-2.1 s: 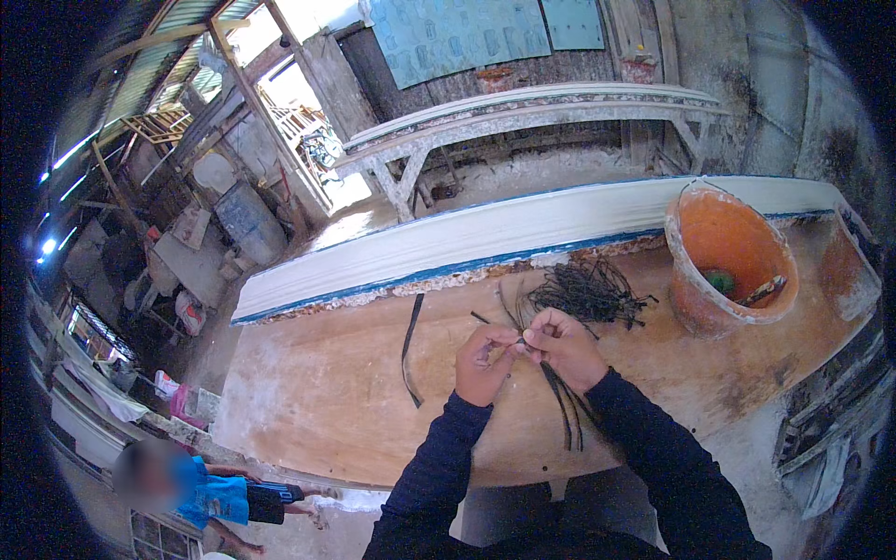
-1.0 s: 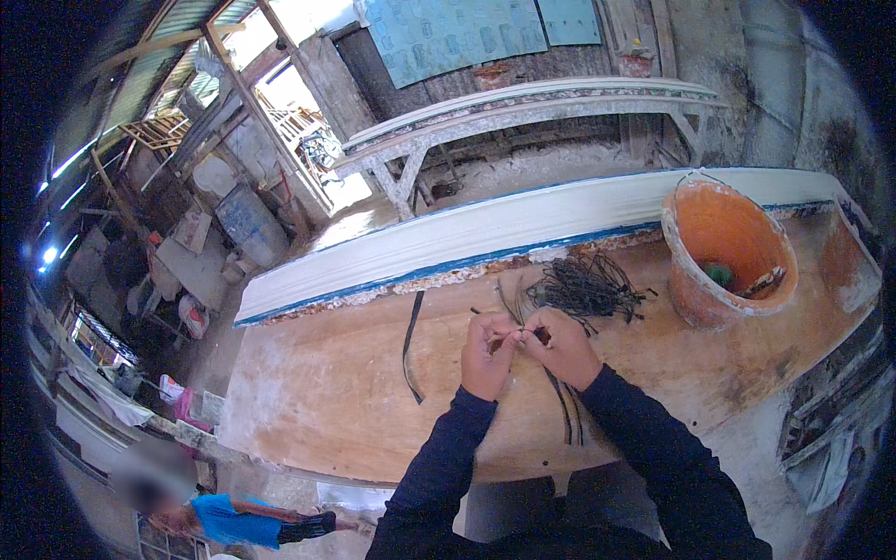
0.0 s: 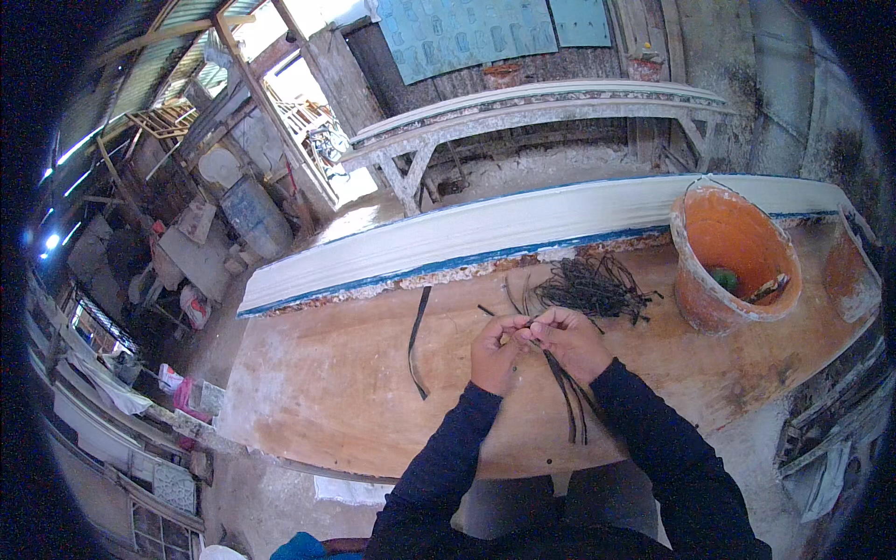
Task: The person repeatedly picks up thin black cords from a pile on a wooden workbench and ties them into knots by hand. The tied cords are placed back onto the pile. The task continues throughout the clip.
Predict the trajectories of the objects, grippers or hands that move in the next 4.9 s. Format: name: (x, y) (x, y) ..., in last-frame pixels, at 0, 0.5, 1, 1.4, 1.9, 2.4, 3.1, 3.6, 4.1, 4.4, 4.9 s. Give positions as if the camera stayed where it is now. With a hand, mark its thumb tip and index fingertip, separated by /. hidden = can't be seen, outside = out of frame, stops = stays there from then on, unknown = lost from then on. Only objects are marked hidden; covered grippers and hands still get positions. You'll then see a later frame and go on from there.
thin black cord: (531, 330) (526, 326) (525, 327) (526, 331) (524, 333) (520, 331) (518, 334) (523, 353) (522, 346) (532, 325) (531, 326)
left hand: (527, 330)/(525, 322) (525, 332)/(523, 321) (527, 334)/(518, 325) (523, 333)/(528, 320) (519, 333)/(518, 329) (508, 320)/(507, 324) (528, 338)/(531, 330) (520, 337)/(519, 333) (515, 334)/(514, 325) (540, 347)/(532, 302) (512, 323)/(506, 306)
right hand: (535, 326)/(534, 328) (533, 331)/(530, 328) (531, 330)/(525, 327) (531, 335)/(531, 332) (530, 337)/(529, 333) (529, 339)/(524, 328) (532, 337)/(533, 321) (532, 345)/(533, 341) (530, 337)/(532, 330) (546, 315)/(538, 307) (554, 306)/(545, 299)

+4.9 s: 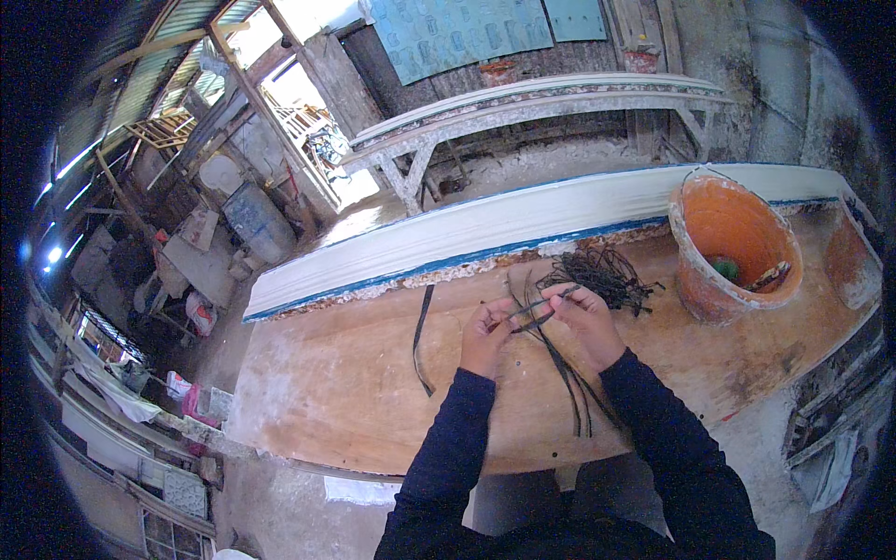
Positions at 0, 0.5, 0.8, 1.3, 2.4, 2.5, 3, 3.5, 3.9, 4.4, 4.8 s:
thin black cord: (533, 321) (528, 321) (530, 315) (571, 330) (524, 328) (535, 330) (556, 326) (516, 328) (520, 335) (561, 325) (549, 310)
left hand: (514, 318)/(509, 302) (511, 315)/(507, 320) (521, 322)/(516, 327) (566, 360)/(555, 361) (512, 322)/(511, 321) (524, 328)/(525, 329) (547, 352)/(537, 349) (494, 313)/(493, 311) (503, 320)/(501, 317) (547, 356)/(546, 352) (531, 333)/(524, 336)
right hand: (555, 300)/(546, 293) (561, 314)/(545, 308) (544, 318)/(547, 297) (583, 294)/(570, 282) (534, 347)/(540, 340) (540, 327)/(550, 323) (576, 290)/(577, 281) (537, 350)/(535, 344) (536, 362)/(539, 357) (569, 291)/(573, 291) (570, 286)/(572, 284)

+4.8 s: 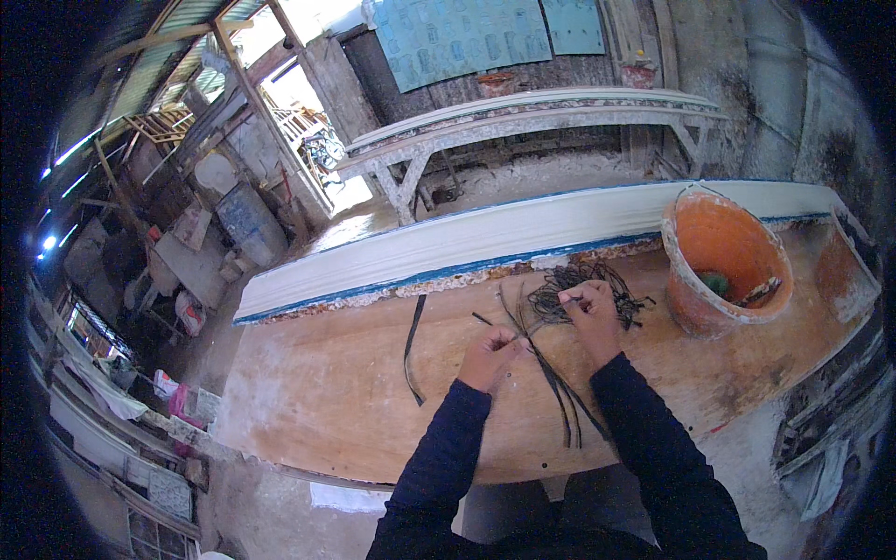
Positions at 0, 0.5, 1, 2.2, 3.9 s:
thin black cord: (542, 322) (497, 352) (522, 336) (497, 352) (545, 331)
left hand: (523, 344)/(516, 347) (487, 324)/(488, 322) (511, 337)/(509, 332) (484, 321)/(481, 319) (530, 354)/(521, 357)
right hand: (563, 299)/(565, 297) (512, 388)/(510, 385) (532, 341)/(544, 340) (513, 387)/(510, 381) (558, 309)/(559, 302)

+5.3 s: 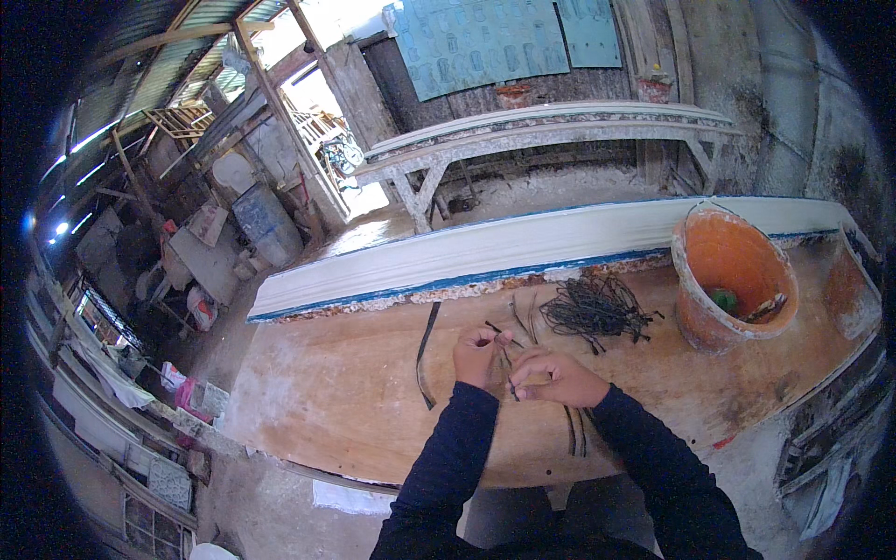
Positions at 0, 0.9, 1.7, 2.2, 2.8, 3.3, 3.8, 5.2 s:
thin black cord: (507, 364) (540, 338) (568, 353) (565, 349) (518, 335) (508, 343) (603, 310) hidden
left hand: (506, 337)/(496, 342) (535, 356)/(529, 359) (563, 379)/(557, 378) (559, 377)/(558, 377) (487, 323)/(492, 330) (482, 322)/(483, 330) (451, 311)/(464, 304) (447, 321)/(522, 314)
right hand: (520, 399)/(516, 390) (552, 336)/(559, 332) (567, 326)/(570, 321) (571, 315)/(577, 315) (546, 339)/(562, 342) (527, 369)/(535, 369) (597, 306)/(607, 308) (531, 358)/(535, 356)

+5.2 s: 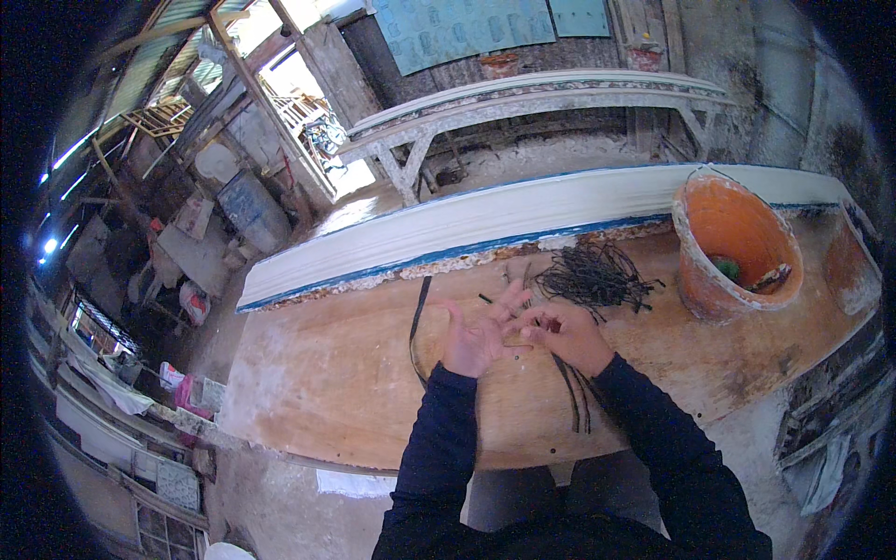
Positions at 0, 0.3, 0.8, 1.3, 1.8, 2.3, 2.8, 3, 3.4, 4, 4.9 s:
thin black cord: (564, 363) (564, 363) (564, 363) (557, 352) (528, 310) (513, 291) (508, 280) (513, 272) (510, 231) (512, 230) (506, 236)
left hand: (439, 297)/(518, 285) (437, 296)/(503, 290) (350, 313)/(354, 293) (511, 322)/(514, 309) (506, 316)/(508, 309) (451, 294)/(449, 282) (435, 291)/(435, 282) (439, 293)/(438, 289) (454, 294)/(452, 292) (532, 324)/(532, 314) (531, 323)/(532, 311)
right hand: (530, 331)/(534, 329) (540, 324)/(548, 325) (529, 361)/(535, 356) (556, 339)/(564, 334) (551, 325)/(557, 319) (558, 295)/(560, 318) (592, 268)/(585, 287) (609, 261)/(590, 263) (601, 271)/(581, 254) (544, 313)/(543, 310) (539, 319)/(543, 317)

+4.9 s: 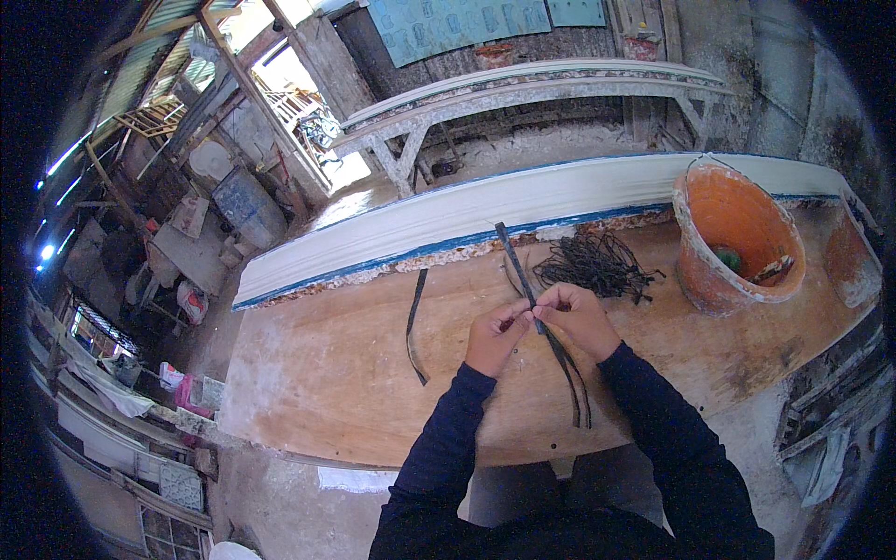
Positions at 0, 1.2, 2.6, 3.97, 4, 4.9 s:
thin black cord: (501, 228) (464, 241) (449, 266) (526, 223) (526, 223) (527, 312)
left hand: (529, 316)/(530, 303) (510, 299)/(518, 304) (520, 315)/(525, 309) (512, 309)/(512, 303) (512, 310)/(512, 303) (521, 315)/(518, 304)

